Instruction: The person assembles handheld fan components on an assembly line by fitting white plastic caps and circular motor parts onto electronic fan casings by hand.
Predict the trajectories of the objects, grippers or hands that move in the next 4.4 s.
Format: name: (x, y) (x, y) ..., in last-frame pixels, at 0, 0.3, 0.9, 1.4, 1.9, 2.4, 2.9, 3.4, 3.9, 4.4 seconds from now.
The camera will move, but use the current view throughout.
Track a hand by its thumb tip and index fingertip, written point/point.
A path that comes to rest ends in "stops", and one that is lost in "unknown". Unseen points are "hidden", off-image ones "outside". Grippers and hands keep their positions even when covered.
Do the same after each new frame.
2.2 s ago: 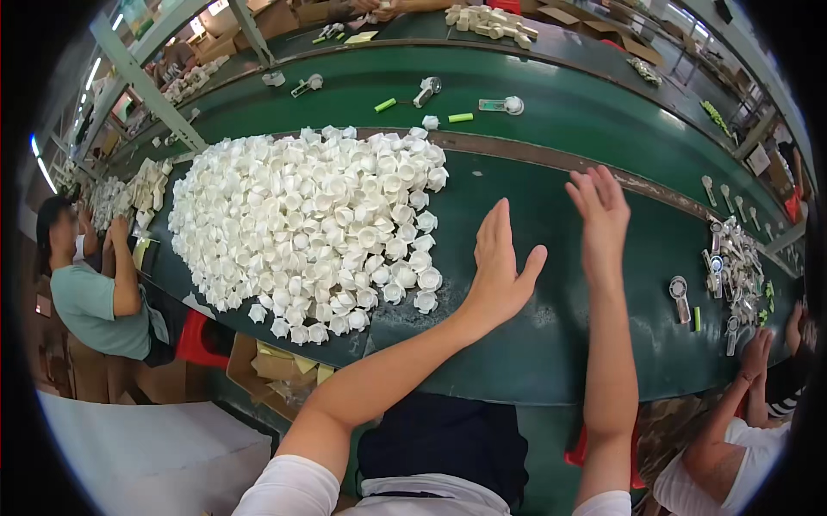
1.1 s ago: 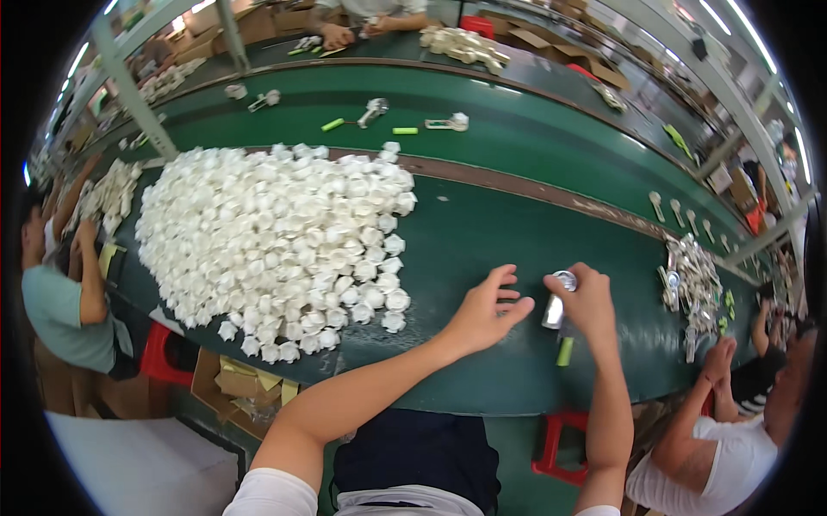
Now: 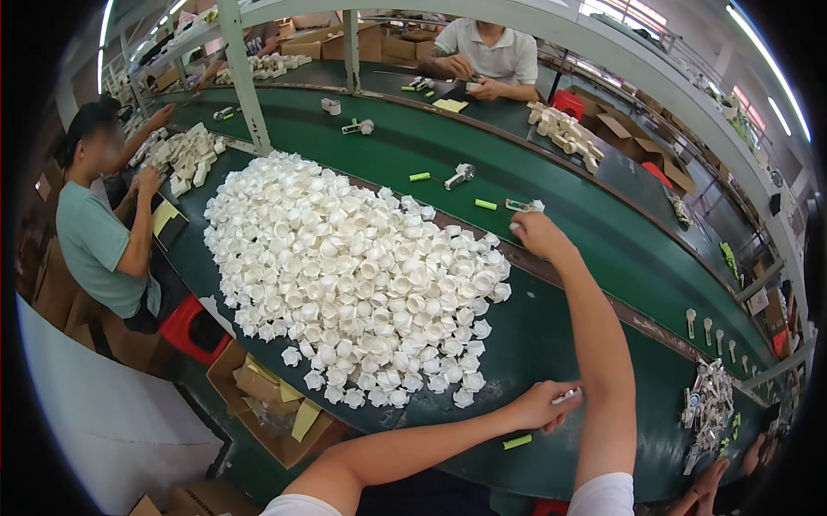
fan casing with wired green battery: (566, 395) (562, 363) (553, 366) (550, 368) (563, 362) (576, 371) (578, 315) (554, 217) stops
white plastic cap: (516, 227) (569, 303) (571, 358) (560, 363) (562, 362) (572, 377) (586, 302) (563, 215) stops
left hand: (580, 399)/(587, 386) (556, 347)/(561, 362) (539, 336)/(551, 358) (542, 349)/(548, 354) (560, 366)/(557, 346) (567, 388)/(568, 360) (546, 355)/(516, 318) (560, 394)/(560, 379) (557, 404)/(548, 400) (554, 402)/(548, 397)
right hand: (515, 232)/(513, 224) (574, 297)/(568, 308) (559, 366)/(569, 348) (546, 373)/(561, 359) (557, 380)/(567, 358) (570, 380)/(577, 353) (598, 343)/(609, 337) (579, 348)/(589, 333) (546, 361)/(548, 346) (544, 358)/(545, 343)

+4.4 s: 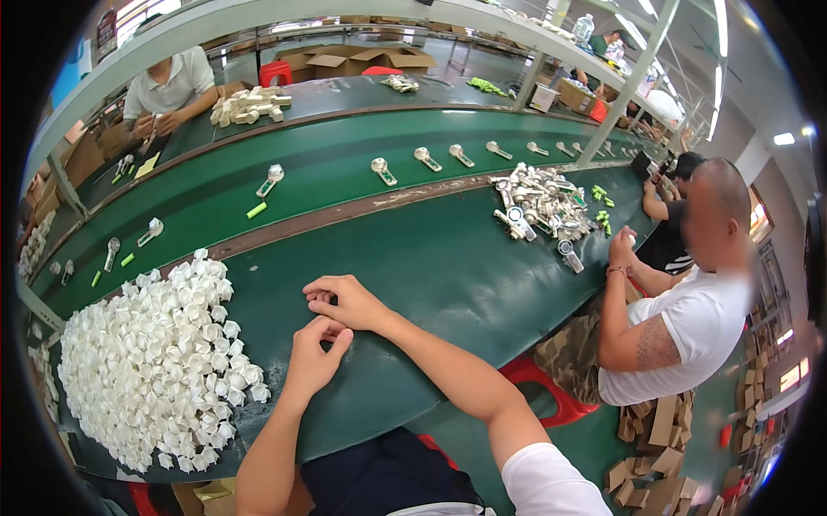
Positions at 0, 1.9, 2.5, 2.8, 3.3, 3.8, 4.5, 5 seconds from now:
white fan casing: (382, 170) (382, 170) (382, 170) (379, 152) (405, 149) (467, 170) hidden hidden
white fan casing: (426, 159) (426, 159) (405, 154) (399, 152) (432, 150) (480, 166) hidden hidden
white fan casing: (460, 155) (460, 155) (460, 155) (460, 155) (460, 155) (460, 155) (425, 147) (480, 178)
left hand: (350, 333)/(344, 332) (537, 465)/(509, 470) (391, 359)/(379, 375) stops
right hand: (313, 305)/(307, 292) (384, 222)/(394, 219) (368, 165)/(382, 156) (396, 161)/(416, 150) (425, 160)/(432, 154) (494, 175)/(497, 171) (437, 168)/(437, 154) (485, 178)/(489, 171)

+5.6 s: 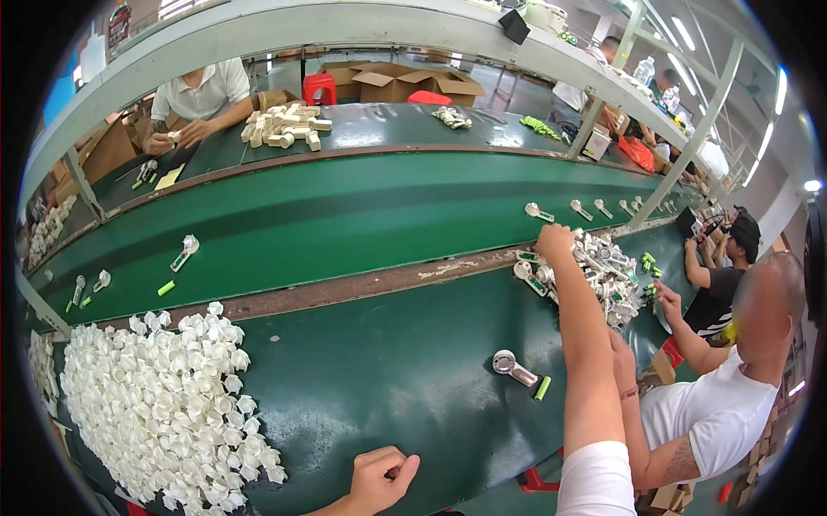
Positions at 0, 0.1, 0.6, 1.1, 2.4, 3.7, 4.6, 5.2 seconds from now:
fan casing with wired green battery: (513, 368) (513, 368) (513, 368) (513, 368) (353, 429) (348, 426) (335, 408) (327, 407)
white plastic cap: hidden hidden hidden hidden hidden (362, 360) (341, 387) (331, 396)
white fan casing: (539, 213) (539, 213) (531, 212) (590, 212) hidden hidden hidden hidden
left hand: (415, 458)/(398, 473) (416, 457)/(398, 472) (419, 460)/(405, 471) (416, 455)/(403, 466) (383, 405)/(382, 393) (361, 390)/(374, 402) (337, 382)/(357, 387) (331, 380)/(350, 372)
right hand: (545, 240)/(548, 236) (545, 244)/(547, 242) (529, 224)/(528, 203) (558, 219)/(561, 215) (383, 440)/(381, 421) (373, 335)/(383, 338) (357, 374)/(353, 360) (353, 387)/(353, 372)

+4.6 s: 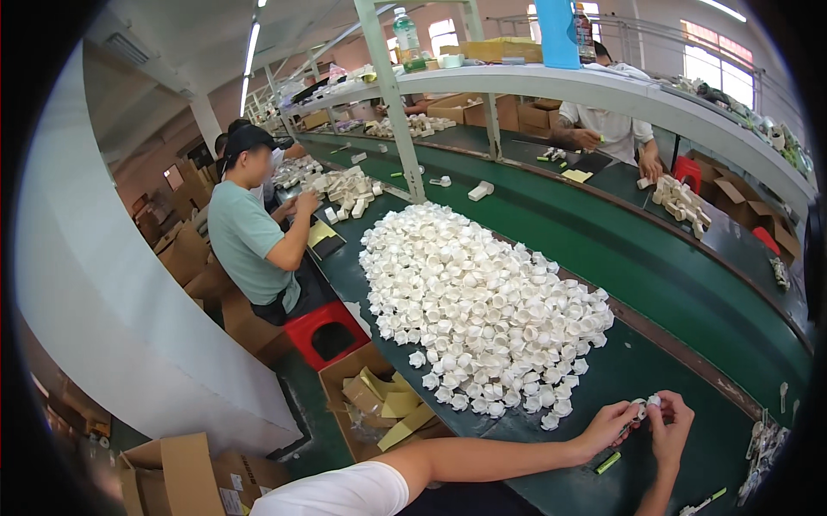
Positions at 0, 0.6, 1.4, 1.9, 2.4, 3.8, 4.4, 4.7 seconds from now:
fan casing with wired green battery: (637, 413) (632, 407) (631, 401) (650, 383) (665, 391) (701, 342) (660, 299) (660, 299)
white plastic cap: (654, 402) (640, 400) (641, 404) (653, 388) (664, 397) (713, 338) (667, 303) (667, 303)
fan casing with wired green battery: (691, 508) (691, 508) (691, 508) (691, 508) (691, 508) (691, 508) (687, 510) (653, 479)
left hand: (635, 404)/(638, 419) (632, 400)/(642, 406) (633, 398)/(638, 400) (618, 390)/(626, 385) (635, 414)/(635, 386) (634, 429)/(632, 391) (634, 470)/(641, 457) (634, 491)/(664, 452)
right hand: (652, 408)/(658, 398) (640, 415)/(651, 405) (635, 415)/(645, 404) (621, 406)/(637, 393) (633, 418)/(647, 397) (696, 390)/(710, 389) (682, 511)/(709, 494) (660, 473)/(659, 469)

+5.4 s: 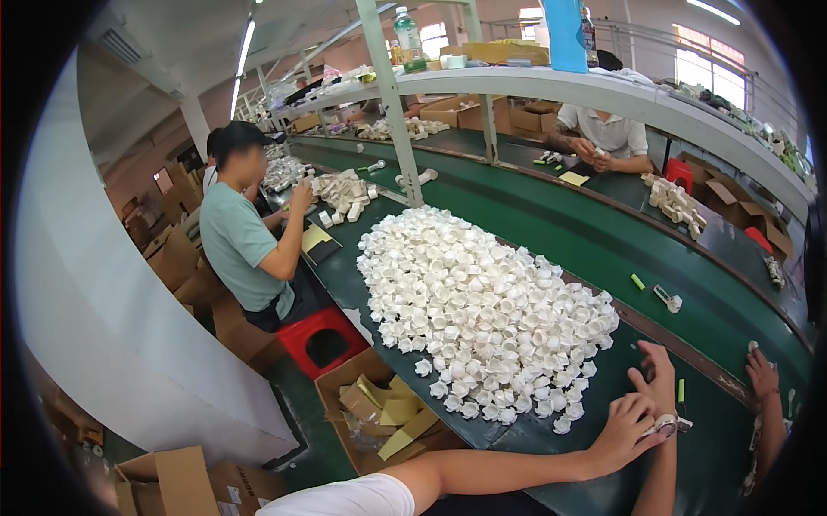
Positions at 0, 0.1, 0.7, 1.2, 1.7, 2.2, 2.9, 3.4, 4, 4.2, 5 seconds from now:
fan casing with wired green battery: (662, 427) (663, 429) (667, 420) (657, 415) (630, 382) (624, 380) (634, 366) (652, 364) (647, 359) (692, 337) (681, 321)
white plastic cap: hidden hidden (609, 357) (633, 391) (662, 367) (638, 370) (630, 372) (637, 373) (631, 355) (687, 333) hidden
fan casing with wired green battery: (682, 423) (682, 423) (682, 423) (682, 423) (682, 423) (682, 423) (682, 423) (682, 423) (682, 423) (682, 423) (656, 412)
left hand: (666, 433)/(654, 423) (663, 437)/(653, 429) (659, 420)/(655, 438) (651, 407)/(665, 405) (624, 373)/(633, 374) (613, 360)/(625, 377) (614, 361)/(623, 367) (634, 376)/(634, 364) (621, 371)/(617, 359) (638, 394)/(627, 365) (624, 387)/(623, 382)
right hand: (634, 375)/(642, 348) (623, 371)/(630, 340) (609, 368)/(613, 358) (632, 381)/(644, 383) (661, 365)/(666, 358) (635, 380)/(643, 367) (622, 384)/(635, 371) (641, 380)/(643, 362) (641, 356)/(642, 347) (683, 350)/(691, 347) (624, 426)/(628, 422)

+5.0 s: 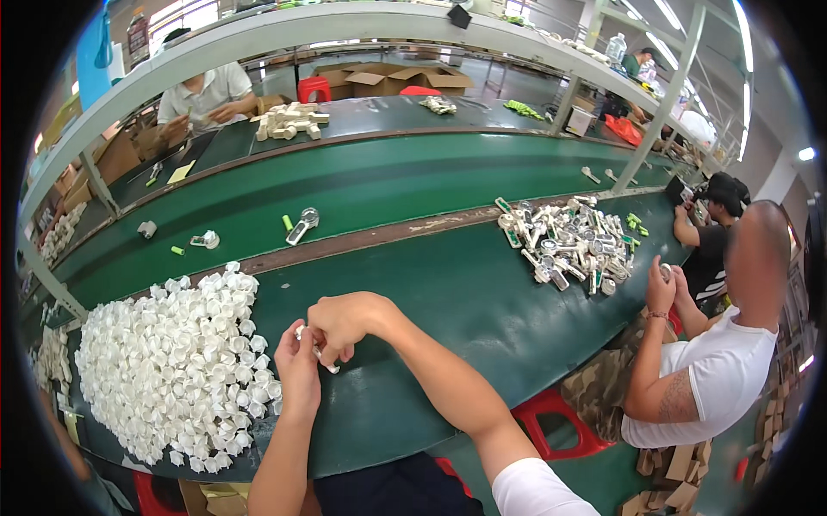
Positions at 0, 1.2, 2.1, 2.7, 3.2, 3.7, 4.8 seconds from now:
fan casing with wired green battery: (314, 347) (361, 374) (371, 365) (359, 348) (302, 335) (312, 331) (257, 334)
white plastic cap: hidden hidden (310, 336) (298, 305) (276, 314) stops
left hand: (304, 327)/(308, 319) (355, 350)/(368, 347) (372, 355)/(378, 352) (350, 349)/(350, 332) (283, 330)/(269, 310) (287, 331)/(270, 309) (262, 326)/(272, 313)
right hand: (335, 359)/(338, 349) (282, 394)/(253, 368) (311, 337)/(307, 329) (307, 314)/(305, 295) (288, 327)/(280, 305) (291, 322)/(280, 311) (289, 327)/(284, 306)

